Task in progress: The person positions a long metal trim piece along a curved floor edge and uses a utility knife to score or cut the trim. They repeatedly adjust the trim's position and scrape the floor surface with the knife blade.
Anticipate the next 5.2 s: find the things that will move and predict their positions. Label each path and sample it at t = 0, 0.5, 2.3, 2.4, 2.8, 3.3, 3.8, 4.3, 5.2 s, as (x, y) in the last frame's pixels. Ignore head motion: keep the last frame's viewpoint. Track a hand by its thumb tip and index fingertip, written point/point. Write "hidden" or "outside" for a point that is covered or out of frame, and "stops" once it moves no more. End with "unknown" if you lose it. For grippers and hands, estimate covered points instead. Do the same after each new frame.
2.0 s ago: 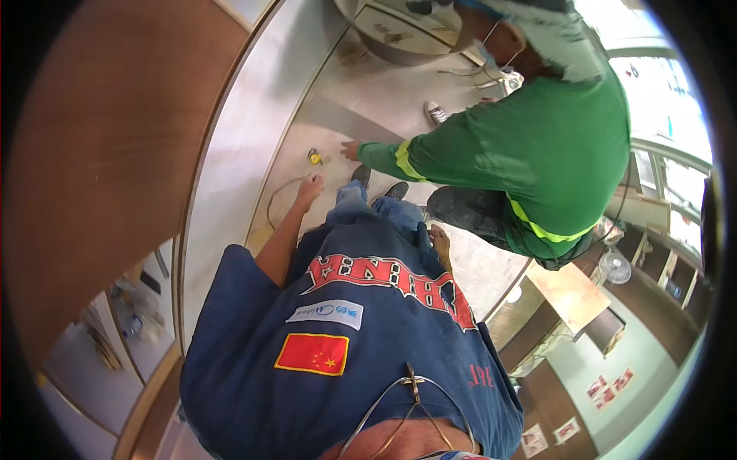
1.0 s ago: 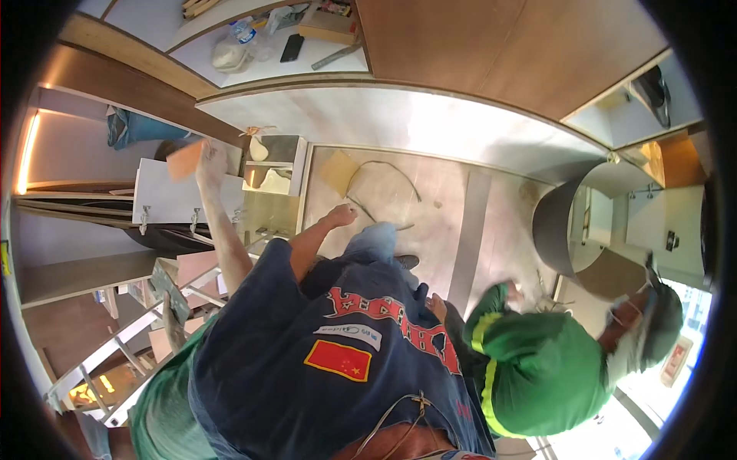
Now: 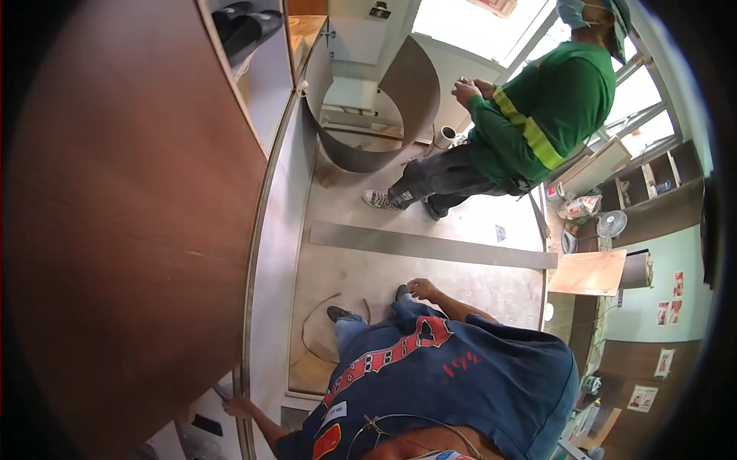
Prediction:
utility knife with a broad gray blade: (223, 393) hidden (529, 262) (532, 261) (569, 263) (579, 279) (589, 313) (597, 339) (565, 401)
left hand: (227, 398)/(222, 401) (323, 303)/(324, 306) (519, 262)/(513, 260) (521, 259)/(516, 258) (563, 260)/(559, 260) (580, 276)/(577, 274) (590, 306)/(589, 303) (596, 334)/(594, 331) (570, 384)/(565, 383)
right hand: (407, 285)/(407, 287) (424, 266)/(420, 265) (506, 347)/(503, 347) (504, 345)/(502, 344) (537, 341)/(531, 340) (560, 346)/(556, 345) (551, 364)/(547, 363) (554, 345)/(550, 344) (564, 397)/(562, 395)

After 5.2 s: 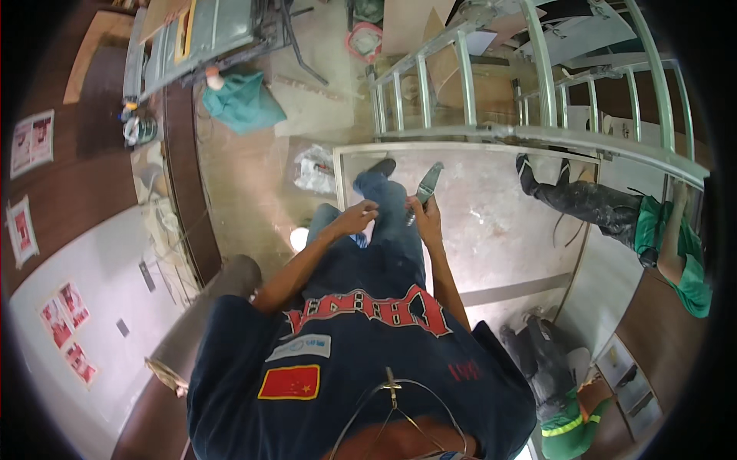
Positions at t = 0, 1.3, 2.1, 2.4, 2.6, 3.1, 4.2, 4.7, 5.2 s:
utility knife with a broad gray blade: (424, 192) hidden hidden (336, 220) (338, 217) hidden (404, 195) (447, 268) (459, 310)
long dark metal trim piece: hidden (404, 55) (413, 48) (429, 28) (434, 10) outside (497, 115) (521, 286) (535, 354)
left hand: (372, 209)/(373, 203) (383, 70)/(380, 72) (403, 50)/(403, 50) (415, 25)/(413, 24) outside outside (647, 78)/(665, 130) (613, 351)/(617, 345) (606, 343)/(595, 340)
right hand: (413, 194)/(413, 195) (363, 204)/(362, 211) (356, 203)/(354, 209) (353, 200)/(350, 207) (349, 197)/(346, 203) (326, 202)/(323, 205) (400, 173)/(404, 170) (450, 258)/(450, 256) (462, 301)/(456, 297)

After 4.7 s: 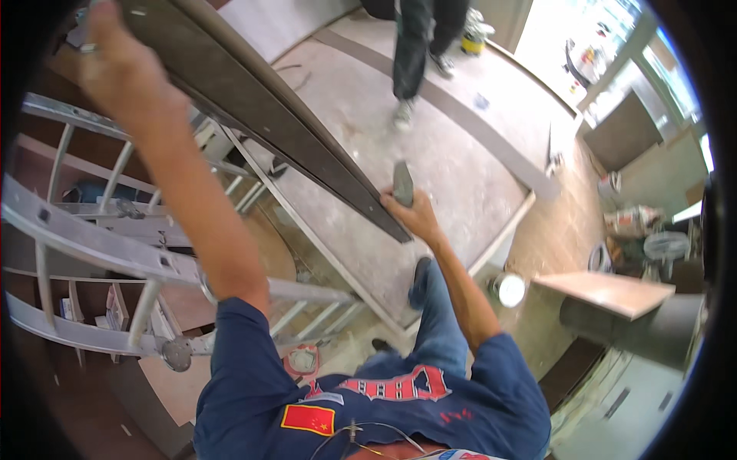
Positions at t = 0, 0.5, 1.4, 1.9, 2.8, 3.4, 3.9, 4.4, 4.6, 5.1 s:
utility knife with a broad gray blade: (403, 189) (436, 121) (342, 49) (356, 21) (390, 43) (406, 83) (414, 104) (437, 123) (434, 119) (433, 116)
long dark metal trim piece: (288, 132) (348, 45) (284, 25) (297, 5) (336, 25) (354, 57) (361, 70) (359, 71) (363, 70) (365, 69)
left hand: (118, 4)/outside outside (255, 3)/(259, 4) outside (302, 14)/(308, 19) (313, 39)/(319, 44) (319, 48)/(323, 53) (323, 44)/(327, 48) (326, 45)/(331, 48) (330, 45)/(327, 51)
right hand: (388, 200)/(389, 197) (422, 130)/(427, 139) (331, 54)/(338, 60) (349, 24)/(355, 28) (382, 42)/(387, 46) (396, 81)/(398, 89) (416, 101)/(415, 104) (431, 121)/(431, 126) (432, 116)/(430, 120) (428, 114)/(428, 118)

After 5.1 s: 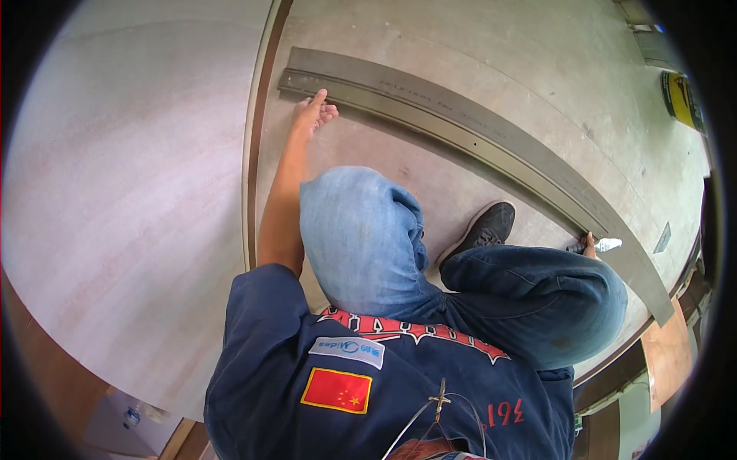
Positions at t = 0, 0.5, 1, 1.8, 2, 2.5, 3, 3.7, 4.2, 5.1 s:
long dark metal trim piece: (463, 138) (461, 136) (459, 134) (460, 136) (459, 138) (460, 138) (460, 138) (464, 142) (480, 151) (482, 151)
left hand: (324, 90)/(325, 101) (317, 89)/(320, 95) (318, 88)/(320, 93) (318, 89)/(321, 95) (317, 91)/(319, 97) (318, 91)/(320, 97) (317, 92)/(319, 97) (314, 94)/(317, 98) (300, 93)/(301, 96) (300, 90)/(301, 94)

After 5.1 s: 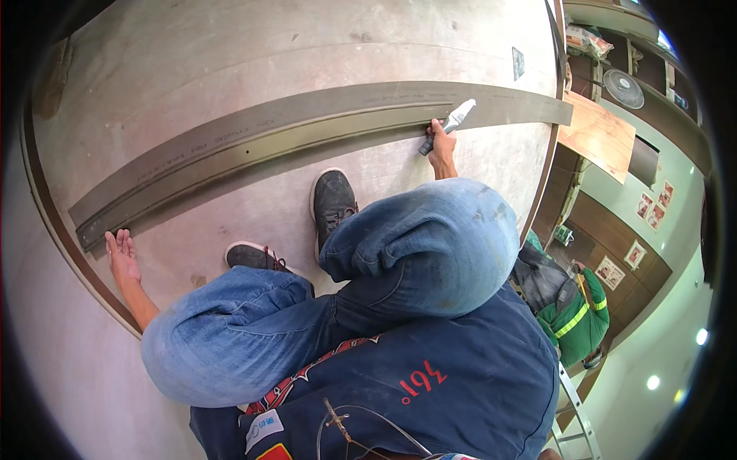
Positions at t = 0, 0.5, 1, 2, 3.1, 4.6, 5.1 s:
long dark metal trim piece: (272, 143) (268, 142) (261, 148) (238, 151) (235, 155) (269, 145) (257, 150)
left hand: (107, 235)/(111, 233) (107, 236)/(111, 233) (111, 238)/(118, 228) (113, 227)/(121, 230) (100, 234)/(84, 241) stops

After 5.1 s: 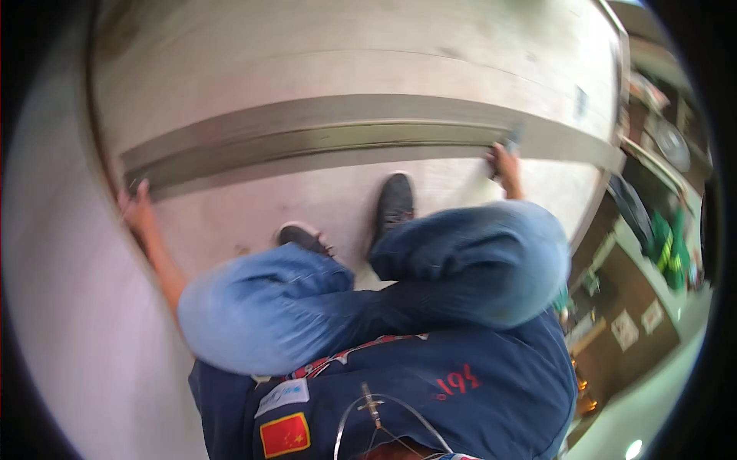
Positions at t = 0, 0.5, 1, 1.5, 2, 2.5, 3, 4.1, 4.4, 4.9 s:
utility knife with a broad gray blade: (509, 147) (511, 142) (527, 113) (538, 46) (181, 137) (142, 160) (146, 161) (150, 159) (148, 159) (225, 139)
long dark metal trim piece: (328, 138) (308, 137) (331, 139) (321, 134) (301, 151) (246, 152) (247, 156) (251, 157) (250, 156) (268, 154)
left hand: (142, 183)/(125, 186) (190, 166)/(145, 180) (201, 164)/(150, 174) (211, 157)/(157, 169) (212, 157)/(153, 171) (211, 157)/(156, 168) (213, 158)/(157, 166) (213, 158)/(157, 166) (215, 156)/(159, 164) (214, 157)/(157, 170)
right hand: (493, 141)/(494, 146) (498, 139)/(500, 143) (514, 129)/(523, 129) (531, 68)/(541, 59) (192, 144)/(183, 127) (153, 161)/(148, 146) (158, 162)/(152, 149) (161, 161)/(154, 148) (158, 163)/(150, 150) (237, 141)/(227, 129)

